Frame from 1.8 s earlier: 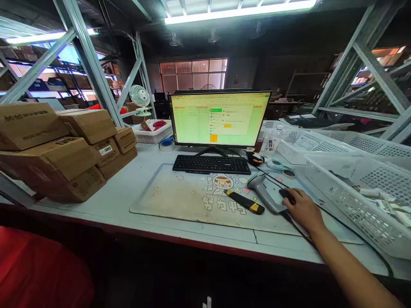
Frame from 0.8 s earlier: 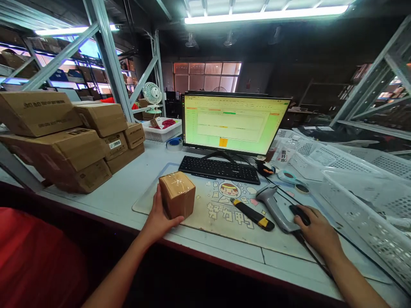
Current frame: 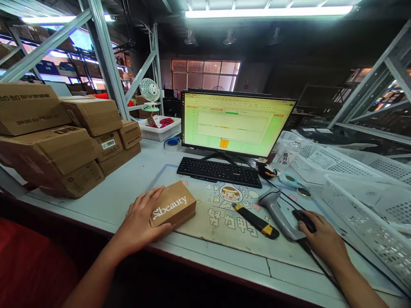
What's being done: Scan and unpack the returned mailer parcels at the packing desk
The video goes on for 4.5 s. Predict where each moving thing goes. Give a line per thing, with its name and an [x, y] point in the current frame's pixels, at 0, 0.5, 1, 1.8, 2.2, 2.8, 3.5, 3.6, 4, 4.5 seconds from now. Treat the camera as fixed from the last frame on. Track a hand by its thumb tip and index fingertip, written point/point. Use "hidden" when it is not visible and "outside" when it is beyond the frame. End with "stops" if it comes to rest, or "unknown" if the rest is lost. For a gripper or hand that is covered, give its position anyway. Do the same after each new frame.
small brown Sbeauty cardboard box: [171, 206] [170, 208] [170, 210] [170, 211] [168, 208] [174, 197] [172, 201] stops
left hand: [169, 219]/[164, 186] [165, 227]/[148, 193] [162, 224]/[148, 196] [163, 224]/[150, 197] [160, 219]/[148, 193] [152, 186]/[155, 179] [167, 210]/[155, 189] stops

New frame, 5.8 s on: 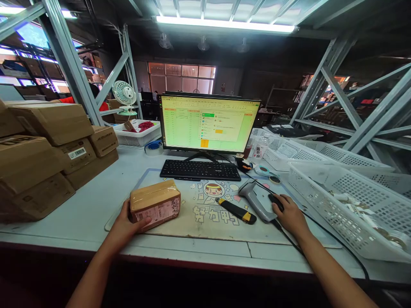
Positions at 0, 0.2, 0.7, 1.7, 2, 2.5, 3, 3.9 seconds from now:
small brown Sbeauty cardboard box: [155, 204] [155, 204] [156, 205] [158, 202] [160, 201] [186, 196] [189, 200] [184, 204]
grey handheld barcode scanner: [254, 199] [254, 199] [254, 199] [254, 199] [254, 199] [250, 189] [208, 253] [249, 198]
black computer mouse: [277, 203] [277, 202] [277, 203] [271, 204] [271, 208] [272, 223] stops
left hand: [150, 213]/[137, 195] [150, 214]/[137, 196] [150, 215]/[136, 196] [151, 215]/[138, 195] [152, 212]/[139, 194] [176, 199]/[166, 192] [175, 202]/[169, 193] [174, 225]/[165, 197]
right hand: [273, 202]/[272, 195] [273, 202]/[271, 195] [273, 202]/[271, 195] [271, 203]/[270, 195] [270, 196]/[270, 191] [244, 195]/[253, 196] [215, 269]/[209, 244] [243, 191]/[252, 191]

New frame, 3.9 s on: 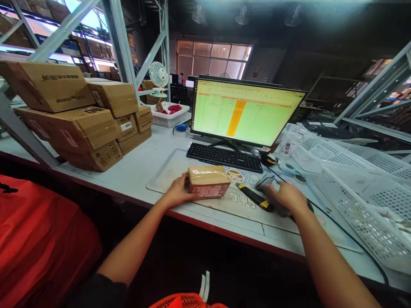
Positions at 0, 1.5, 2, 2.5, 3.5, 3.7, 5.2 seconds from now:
small brown Sbeauty cardboard box: [209, 182] [204, 181] [195, 179] [202, 182] [203, 185] [202, 188] [204, 191]
grey handheld barcode scanner: [270, 189] hidden [257, 198] stops
black and yellow utility knife: [254, 197] hidden [239, 194] [225, 193] [240, 192] [243, 201] [259, 192]
left hand: [200, 196]/[193, 173] [195, 194]/[188, 172] [196, 188]/[195, 165] [202, 190]/[203, 169] [194, 200]/[189, 173] [193, 200]/[189, 175] [194, 206]/[189, 170]
right hand: [266, 182]/[274, 184] [249, 194]/[239, 195] [236, 186]/[231, 178] [223, 189]/[217, 175] [221, 176]/[225, 182] [226, 183]/[227, 189] [254, 191]/[255, 193]

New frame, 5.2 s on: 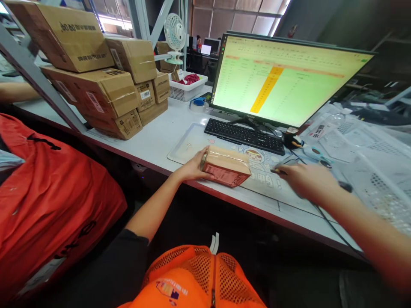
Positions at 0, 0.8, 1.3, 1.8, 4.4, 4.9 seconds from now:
black and yellow utility knife: [286, 174] [267, 185] stops
left hand: [215, 179]/[211, 146] [235, 178]/[232, 167] [231, 167]/[234, 162] [228, 161]/[224, 166] unknown
right hand: [279, 173]/[279, 175] [235, 146]/[235, 151] [228, 144]/[243, 154] [246, 156]/[233, 151] unknown

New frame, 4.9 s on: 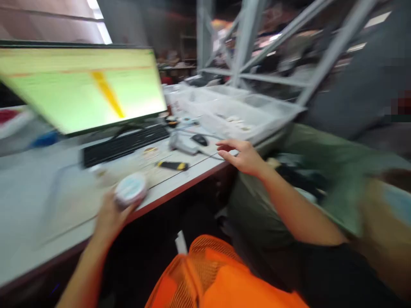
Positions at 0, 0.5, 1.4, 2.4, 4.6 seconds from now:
round white tin with light blue label: [131, 187] [110, 192] [107, 192] [97, 205] [113, 182]
round white tin with Sbeauty logo: [132, 197] [136, 193] [137, 192] [153, 196] [139, 181]
left hand: [142, 192]/[132, 179] [114, 196]/[123, 197] [131, 202]/[118, 178] [133, 186]/[139, 182] [139, 191]/[128, 177]
right hand: [219, 151]/[215, 145] [136, 191]/[133, 182] [133, 188]/[145, 185] [146, 203]/[140, 182] [178, 150]/[182, 142]

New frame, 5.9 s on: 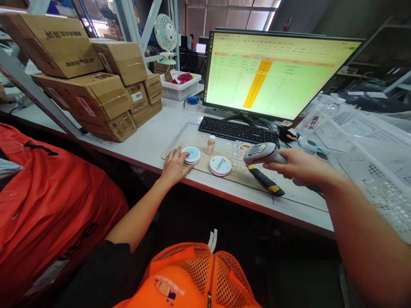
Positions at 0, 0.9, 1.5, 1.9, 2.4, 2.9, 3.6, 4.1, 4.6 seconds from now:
grey handheld barcode scanner: [266, 155] [252, 147] [249, 146] [269, 158] [273, 165] stops
round white tin with light blue label: [191, 155] [191, 153] [191, 153] [191, 153] [198, 151] [234, 158] [190, 145] [183, 145] [188, 142]
round white tin with Sbeauty logo: [220, 166] [220, 166] [220, 166] [220, 166] [220, 166] [223, 172] [180, 155] [176, 154] [177, 151]
small beige bottle with white cap: [211, 145] [215, 138] [219, 139] [216, 136] [214, 142] stops
left hand: [193, 164]/[191, 154] [212, 128]/[208, 134] [219, 127]/[214, 133] [220, 133]/[213, 136] [198, 156]/[195, 149] [225, 175]/[226, 159] [186, 154]/[180, 143] [182, 152]/[173, 143] [186, 148]/[178, 136]
right hand: [260, 166]/[266, 164] [251, 157]/[254, 157] [249, 154]/[250, 154] [268, 164]/[274, 155] [309, 175]/[313, 166] stops

